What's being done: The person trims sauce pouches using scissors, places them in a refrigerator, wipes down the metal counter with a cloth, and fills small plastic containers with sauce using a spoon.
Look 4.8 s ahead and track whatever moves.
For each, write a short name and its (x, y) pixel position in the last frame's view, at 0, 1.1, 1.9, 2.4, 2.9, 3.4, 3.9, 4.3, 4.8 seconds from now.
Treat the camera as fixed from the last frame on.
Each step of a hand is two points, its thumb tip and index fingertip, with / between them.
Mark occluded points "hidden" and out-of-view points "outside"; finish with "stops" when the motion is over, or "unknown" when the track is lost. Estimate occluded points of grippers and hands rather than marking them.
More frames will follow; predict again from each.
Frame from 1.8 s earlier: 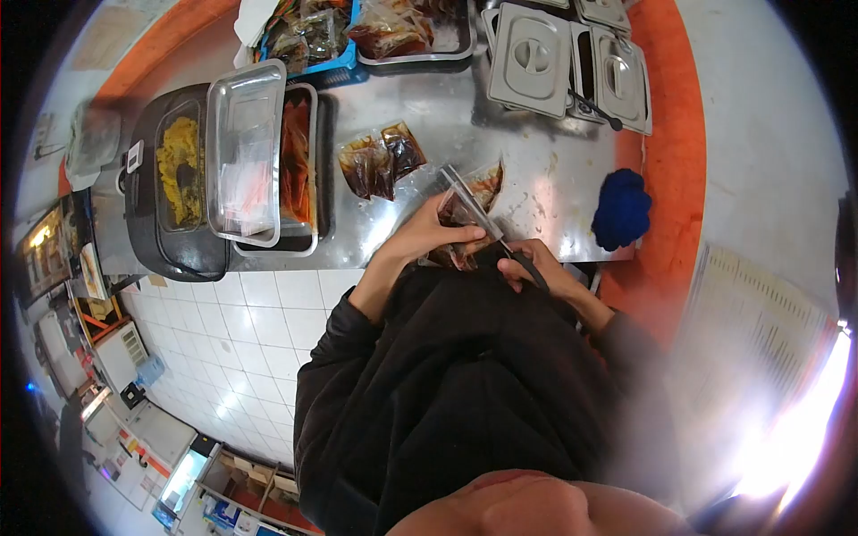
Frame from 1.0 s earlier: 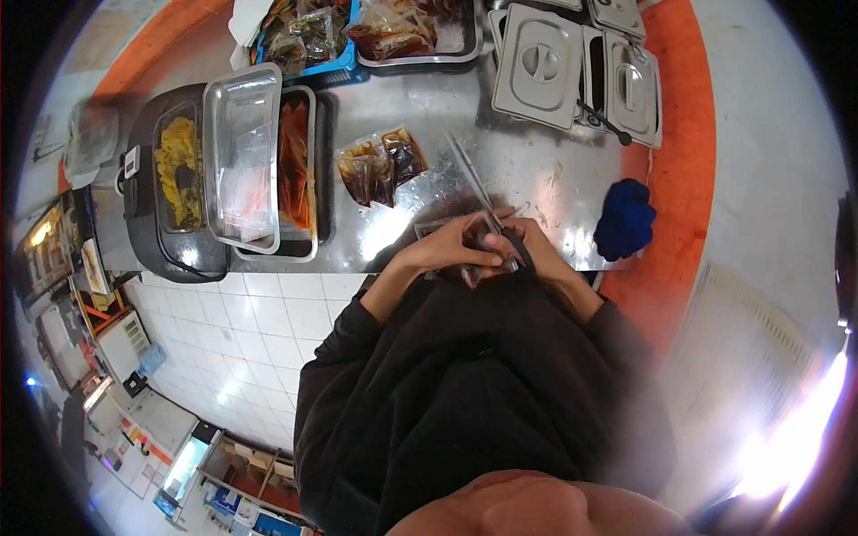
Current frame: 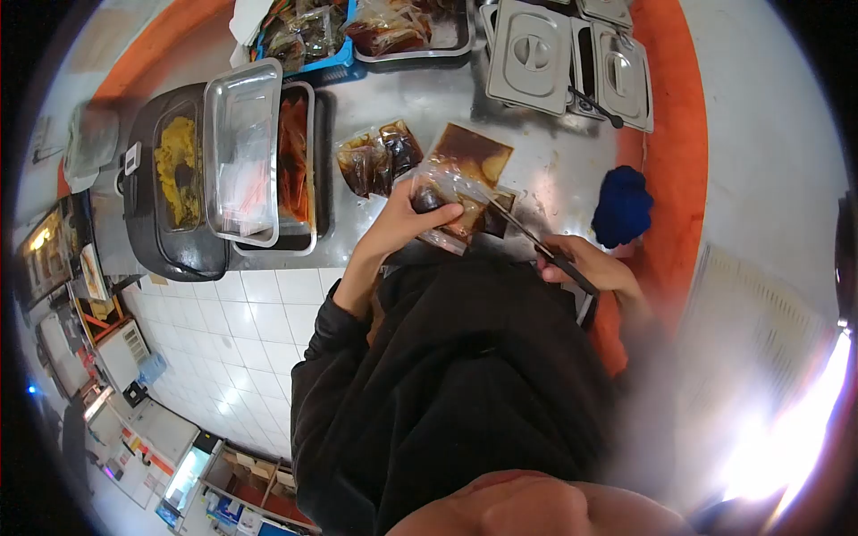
black-handled scissors: (534, 241) (504, 237) (501, 238) (500, 240) (505, 235) (502, 238) (498, 238) (488, 226) (559, 202)
clear pouches of brown sauce: (456, 185) (470, 210) (469, 213) (469, 218) (474, 222) (469, 227) (469, 232) (474, 239) (477, 236)
left hand: (457, 210)/(456, 183) (470, 240)/(472, 194) (470, 244)/(472, 204) (472, 248)/(474, 196) (479, 228)/(489, 196) (480, 242)/(496, 209) (483, 251)/(501, 216) (486, 258)/(504, 220) (485, 253)/(488, 183)
right hand: (540, 276)/(545, 266) (519, 275)/(515, 269) (510, 273)/(506, 267) (508, 275)/(506, 271) (525, 272)/(518, 276) (508, 264)/(508, 271) (502, 251)/(507, 271) (499, 241)/(495, 261) (566, 236)/(575, 216)

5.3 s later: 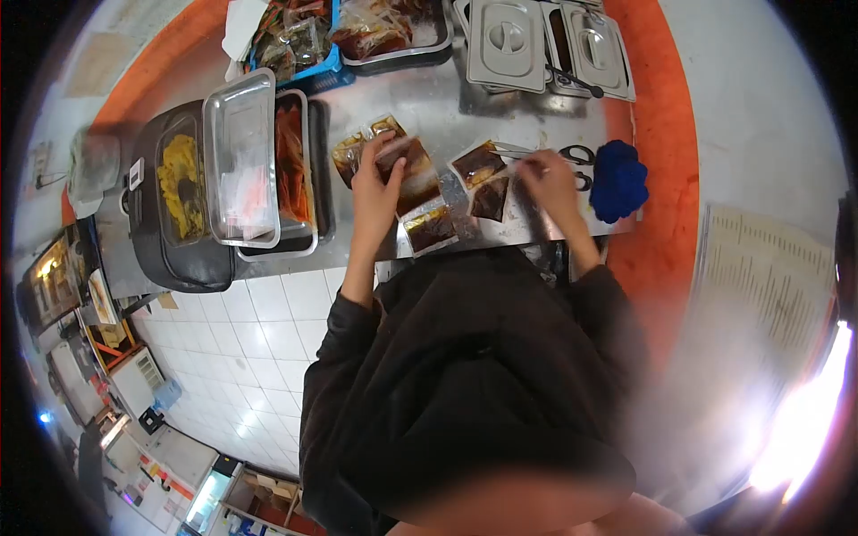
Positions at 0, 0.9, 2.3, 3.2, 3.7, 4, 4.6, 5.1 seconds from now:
clear pouches of brown sauce: (410, 172) (397, 168) (374, 162) (314, 370) (310, 467) (301, 487) (331, 523) outside
left hand: (409, 166)/(398, 138) (438, 194)/(439, 175) (380, 169)/(345, 130) (329, 343)/(340, 338) (329, 462)/(338, 460) (310, 490)/(312, 486) (332, 524)/(339, 522) outside
right hand: (523, 167)/(531, 157) (475, 198)/(493, 189) (405, 171)/(405, 162) (300, 403)/(309, 401) (287, 480)/(288, 475) (263, 487)/(266, 488) (324, 523)/(325, 526) outside

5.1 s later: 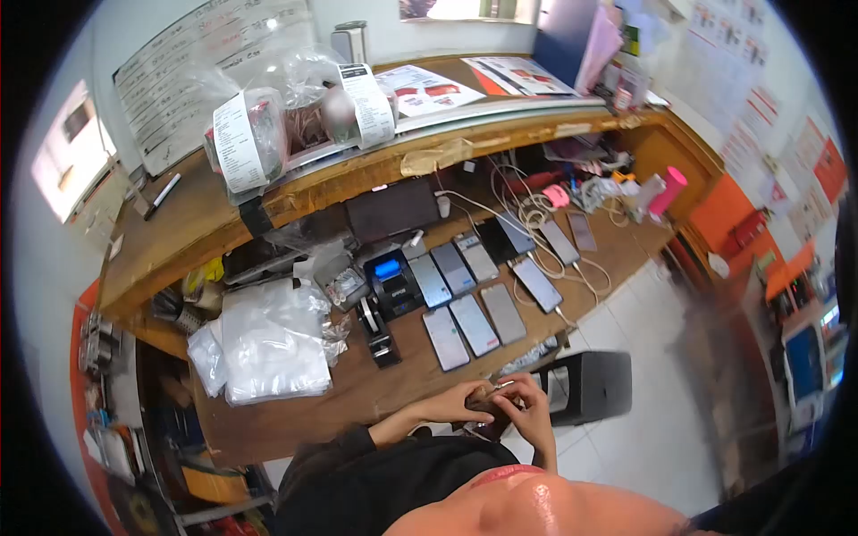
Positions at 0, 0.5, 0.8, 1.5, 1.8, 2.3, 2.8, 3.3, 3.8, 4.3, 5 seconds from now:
clear pouches of brown sauce: (491, 406) (530, 286) (497, 272) (476, 271) (474, 271) (451, 262) (414, 266) (347, 285) hidden hidden (525, 246)
bagged takeaway order with receipt: (346, 107) (346, 107) (346, 107) (346, 107) (346, 107) (346, 107) (346, 107) (404, 63) (486, 43) (455, 49) (510, 27)
left hand: (491, 420)/(494, 396) (535, 289)/(527, 275) (500, 256)/(490, 246) (385, 158)/(374, 142) (218, 106)/(207, 118) (320, 125)/(300, 91) (411, 265)/(402, 251) (343, 277)/(326, 263) unknown
right hand: (496, 401)/(502, 388) (559, 312)/(527, 305) (524, 291)/(505, 294) (470, 254)/(456, 261) (474, 253)/(459, 256) (454, 235)/(440, 242) (335, 75)/(332, 51) outside outside (466, 4)/(469, 7) (592, 239)/(576, 222)

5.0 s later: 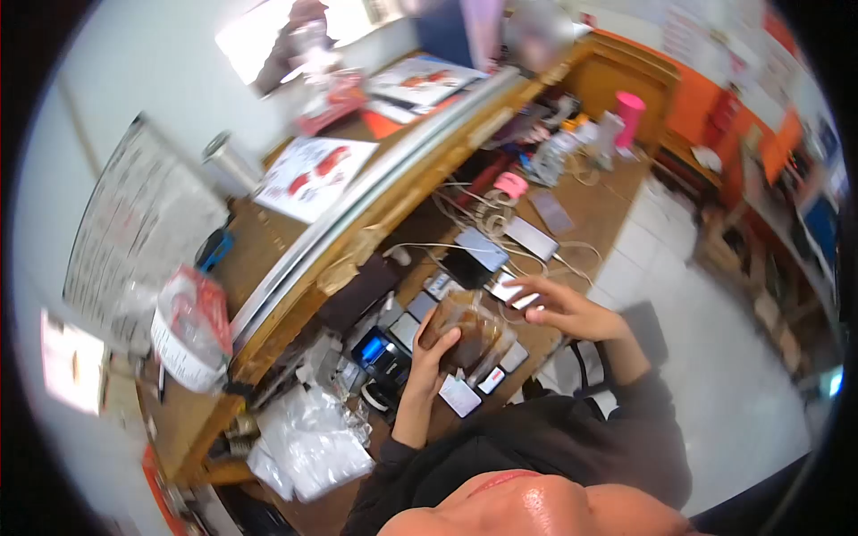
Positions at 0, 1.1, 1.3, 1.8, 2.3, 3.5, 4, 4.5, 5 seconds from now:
right hand: (529, 323)/(510, 295) (746, 515)/(747, 509) unknown

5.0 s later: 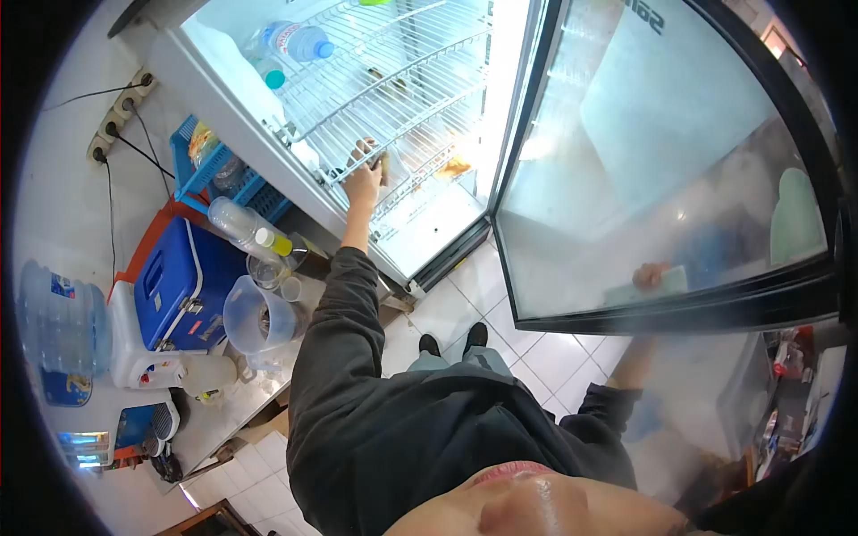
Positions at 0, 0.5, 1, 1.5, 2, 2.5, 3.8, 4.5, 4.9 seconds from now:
clear pouches of brown sauce: (375, 163) (383, 180) (349, 203) hidden hidden hidden hidden hidden hidden
glass refrigerator door: (657, 174) (645, 171) (546, 137) (207, 374) hidden hidden hidden hidden hidden
left hand: (385, 162)/(370, 142) (390, 196)/(371, 157) (382, 384)/(386, 379) (328, 471)/(321, 465) (350, 485)/(347, 480) (361, 526)/(367, 523) outside outside outside
right hand: (674, 289)/(654, 284) (661, 290)/(643, 284) (511, 291)/(527, 267) (222, 388)/(221, 381) (187, 465)/(179, 463) (211, 501)/(207, 496) unknown

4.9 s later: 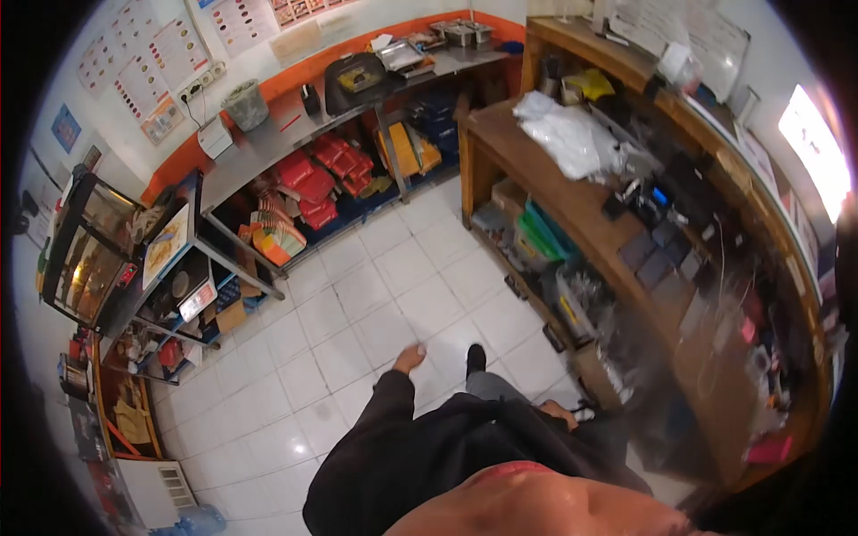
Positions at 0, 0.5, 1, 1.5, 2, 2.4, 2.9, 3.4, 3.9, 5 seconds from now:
blue cloth: (511, 47) (511, 47) (511, 47) (511, 47) (511, 47) (511, 47) (509, 44) (482, 43) (458, 54) (471, 57)
left hand: (426, 350)/(424, 345) (380, 332)/(380, 340) (361, 213)/(361, 222) (395, 119)/(397, 122) (422, 47)/(426, 50) (453, 36)/(456, 39) (459, 32)/(461, 34) (450, 43)/(453, 47) (438, 58)/(440, 62) (434, 60)/(437, 63)
right hand: (526, 416)/(530, 416) (444, 250)/(446, 252) (444, 201)/(451, 207) (425, 86)/(423, 88) (476, 51)/(473, 50) (497, 44)/(495, 43) (499, 40)/(502, 35) (481, 33)/(476, 28) (456, 49)/(450, 45) (465, 42)/(464, 44)

